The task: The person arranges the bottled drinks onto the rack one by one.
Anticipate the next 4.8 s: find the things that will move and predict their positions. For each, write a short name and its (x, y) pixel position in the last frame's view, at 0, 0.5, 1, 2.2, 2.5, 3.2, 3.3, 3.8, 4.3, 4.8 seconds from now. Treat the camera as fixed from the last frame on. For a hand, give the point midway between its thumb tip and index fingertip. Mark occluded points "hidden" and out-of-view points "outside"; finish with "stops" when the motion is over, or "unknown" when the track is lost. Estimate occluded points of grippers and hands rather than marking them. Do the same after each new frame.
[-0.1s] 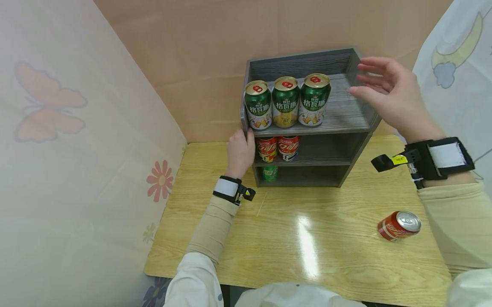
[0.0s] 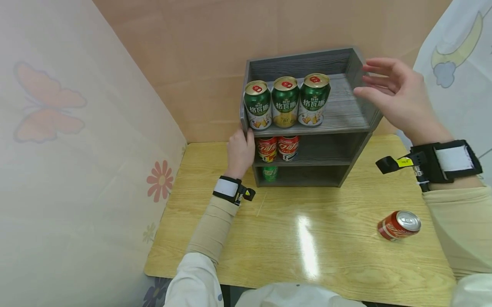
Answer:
right hand: (369, 74) (400, 86) (412, 110) (420, 162) (418, 175) (407, 207) (407, 211) (404, 219) (403, 223) (405, 224)

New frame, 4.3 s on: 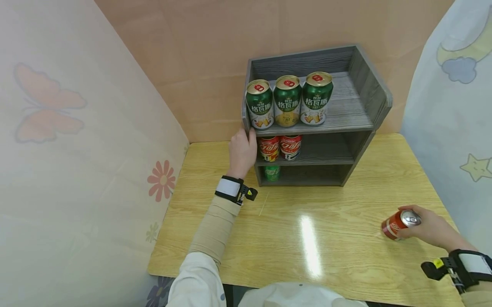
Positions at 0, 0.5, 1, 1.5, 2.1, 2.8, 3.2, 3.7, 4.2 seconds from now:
red Coca-Cola can: (401, 224) (400, 224) (397, 217) (392, 207) (388, 190) (378, 177) (372, 172) (364, 164) (354, 158)
right hand: (408, 223) (409, 223) (405, 216) (401, 206) (397, 189) (387, 177) (383, 172) (376, 165) (367, 158)

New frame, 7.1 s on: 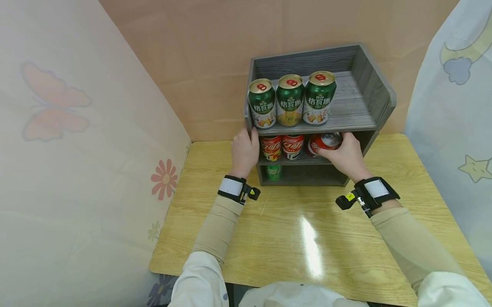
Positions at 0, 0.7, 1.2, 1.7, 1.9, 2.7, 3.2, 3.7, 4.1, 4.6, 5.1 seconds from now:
right hand: (331, 139) (329, 136) (325, 135) (322, 134) (322, 133) (322, 134) (322, 134) (321, 135) (324, 136) (332, 139) (339, 146)

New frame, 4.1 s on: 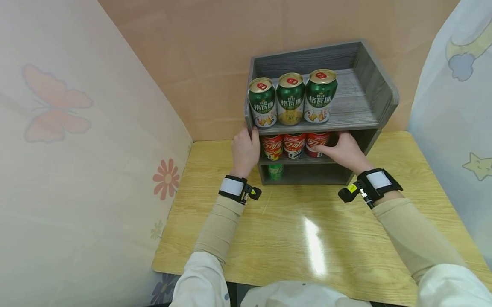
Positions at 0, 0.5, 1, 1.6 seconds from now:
right hand: (325, 135) (333, 138) (340, 145) unknown

